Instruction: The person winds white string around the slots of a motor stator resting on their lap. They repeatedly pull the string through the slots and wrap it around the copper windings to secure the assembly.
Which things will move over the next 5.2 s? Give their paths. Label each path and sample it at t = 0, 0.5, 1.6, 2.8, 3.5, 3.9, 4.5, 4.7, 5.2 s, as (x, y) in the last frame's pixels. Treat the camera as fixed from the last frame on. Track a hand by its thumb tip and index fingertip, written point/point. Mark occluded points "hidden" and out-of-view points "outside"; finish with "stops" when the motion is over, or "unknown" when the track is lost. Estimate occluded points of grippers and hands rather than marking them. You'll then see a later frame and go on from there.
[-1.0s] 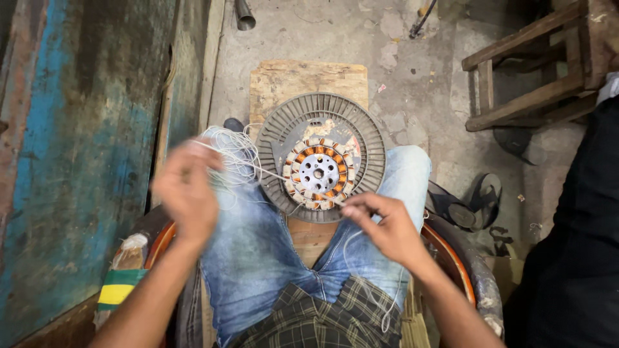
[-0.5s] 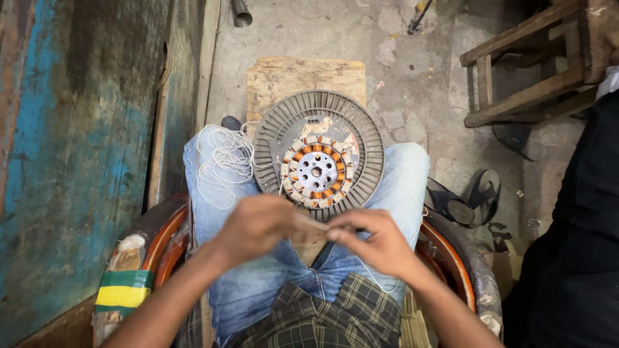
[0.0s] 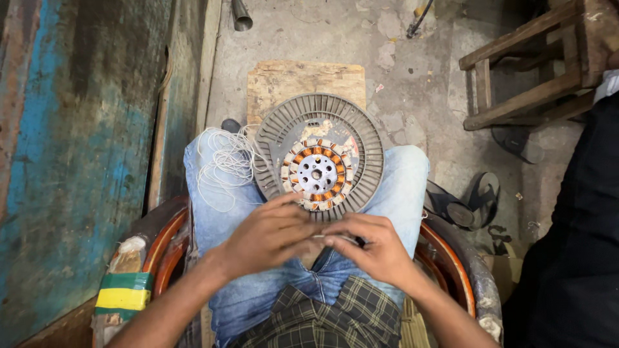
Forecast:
white string: (318, 236) (317, 236) (310, 202) (334, 249) (323, 222) (324, 228) (327, 221) (323, 224) (307, 200)
left hand: (319, 248)/(328, 230) (309, 246)/(307, 223) (267, 199)/(277, 215) (323, 243)/(322, 231) (304, 215)/(307, 210) (313, 222)/(309, 220) (320, 230)/(314, 224) (316, 224)/(306, 232) (300, 205)/(294, 199)
right hand: (332, 242)/(327, 233) (328, 248)/(325, 240) (364, 204)/(356, 193) (356, 231)/(364, 221) (342, 228)/(345, 217) (336, 240)/(346, 235) (340, 224)/(351, 223) (333, 234)/(344, 235) (335, 193)/(343, 192)

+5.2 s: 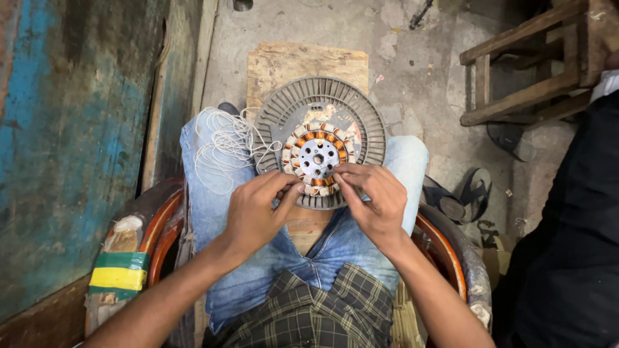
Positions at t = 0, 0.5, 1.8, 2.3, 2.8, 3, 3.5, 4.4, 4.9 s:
white string: (308, 184) (310, 186) (311, 183) (293, 223) (277, 211) (360, 185) (354, 190) (327, 201) (332, 220)
left hand: (301, 189)/(294, 183) (306, 195)/(302, 191) (316, 208)/(319, 198) (328, 258)/(330, 252) (316, 261)/(328, 260) (305, 204)/(311, 223) (303, 196)/(302, 209) (306, 204)/(305, 210) (306, 203)/(300, 210)
right hand: (337, 177)/(346, 176) (340, 172)/(345, 170) (326, 173)/(330, 166) (298, 307)/(280, 291) (350, 237)/(334, 225) (515, 183)/(502, 185) (425, 187)/(439, 178) (331, 223)/(341, 203) (363, 290)/(364, 272)

